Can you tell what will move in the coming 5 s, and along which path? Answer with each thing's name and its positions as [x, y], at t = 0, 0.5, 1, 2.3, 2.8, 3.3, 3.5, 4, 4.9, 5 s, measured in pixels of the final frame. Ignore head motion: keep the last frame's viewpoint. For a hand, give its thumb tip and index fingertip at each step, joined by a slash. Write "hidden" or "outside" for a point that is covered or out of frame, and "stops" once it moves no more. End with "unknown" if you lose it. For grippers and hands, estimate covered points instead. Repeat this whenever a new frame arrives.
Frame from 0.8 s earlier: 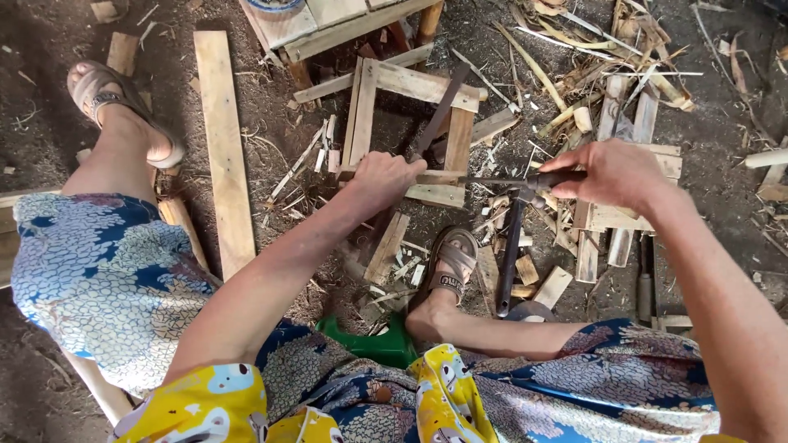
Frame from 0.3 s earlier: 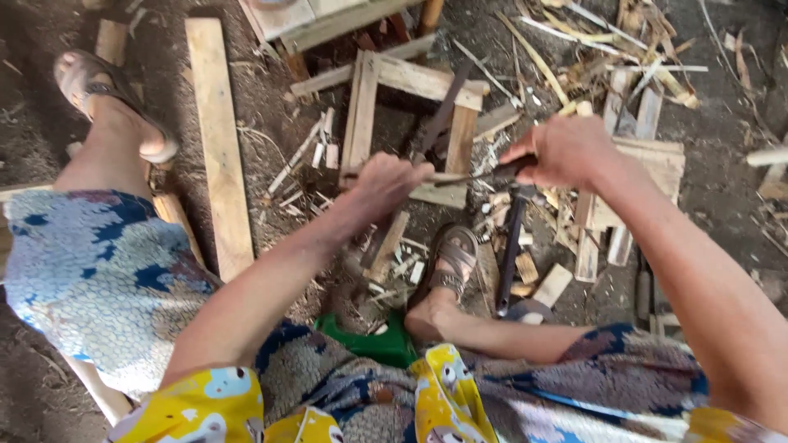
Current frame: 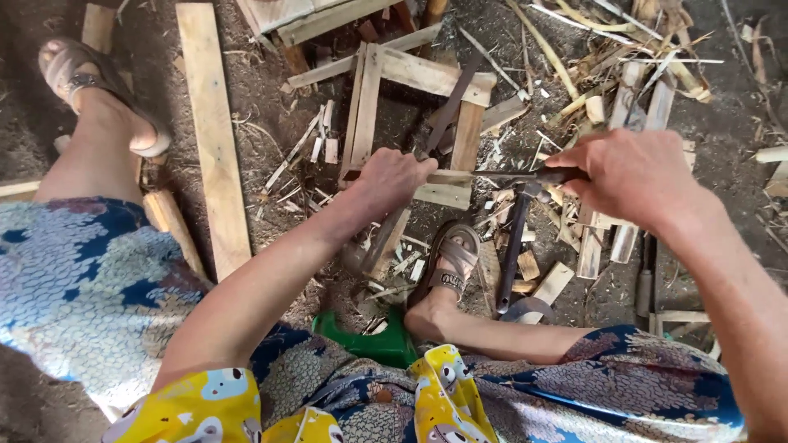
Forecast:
hand saw with narrow blade and dark handle: [511, 175] [502, 177] [487, 172] [501, 169] [512, 209] [553, 202] [583, 191] [563, 177] [460, 234] [464, 236]
short narrow wooden slat: [416, 175] [417, 175] [417, 170] [415, 171] [418, 171] [475, 194] [494, 217] [480, 225] [447, 214] [447, 213]
left hand: [417, 164]/[409, 171] [415, 160]/[409, 170] [415, 164]/[415, 166] [403, 174]/[413, 169] [415, 173]/[413, 170] [462, 216]/[481, 187] [473, 240]/[495, 206] [473, 256]/[477, 227] [445, 236]/[444, 229] [445, 233]/[444, 226]
right hand: [569, 173]/[561, 160] [559, 175]/[547, 164] [549, 170]/[540, 173] [540, 163]/[538, 146] [490, 243]/[501, 224] [517, 223]/[521, 223] [567, 199]/[553, 195] [534, 190]/[535, 183] [455, 248]/[459, 242] [466, 248]/[471, 242]

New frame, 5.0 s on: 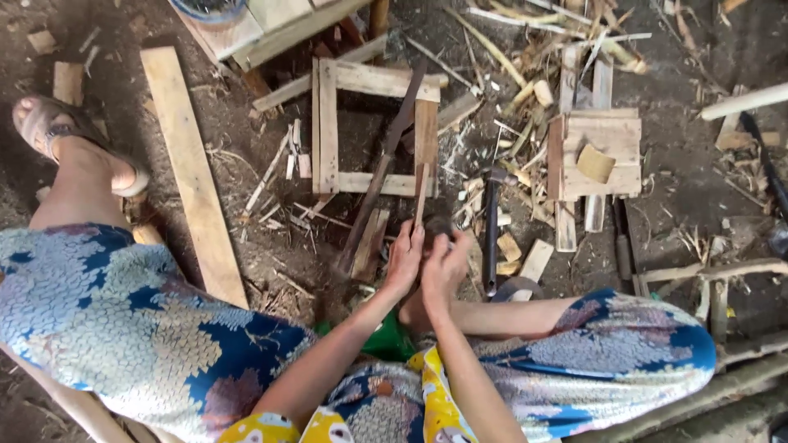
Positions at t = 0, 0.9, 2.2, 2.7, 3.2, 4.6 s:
hand saw with narrow blade and dark handle: [438, 226] [439, 227] [468, 180] [444, 192] [432, 150] outside
short narrow wooden slat: [420, 208] [419, 211] [423, 256] [417, 259] [383, 247] [349, 233]
left hand: [420, 227]/[420, 222] [423, 226]/[414, 223] [442, 233]/[436, 194] [435, 230]/[419, 191] [374, 207]/[376, 189] [345, 194]/[332, 161]
right hand: [442, 237]/[446, 231] [432, 235]/[439, 236] [441, 226]/[450, 200] [424, 224]/[432, 200] [415, 166]/[429, 160] [358, 10]/[379, 5]

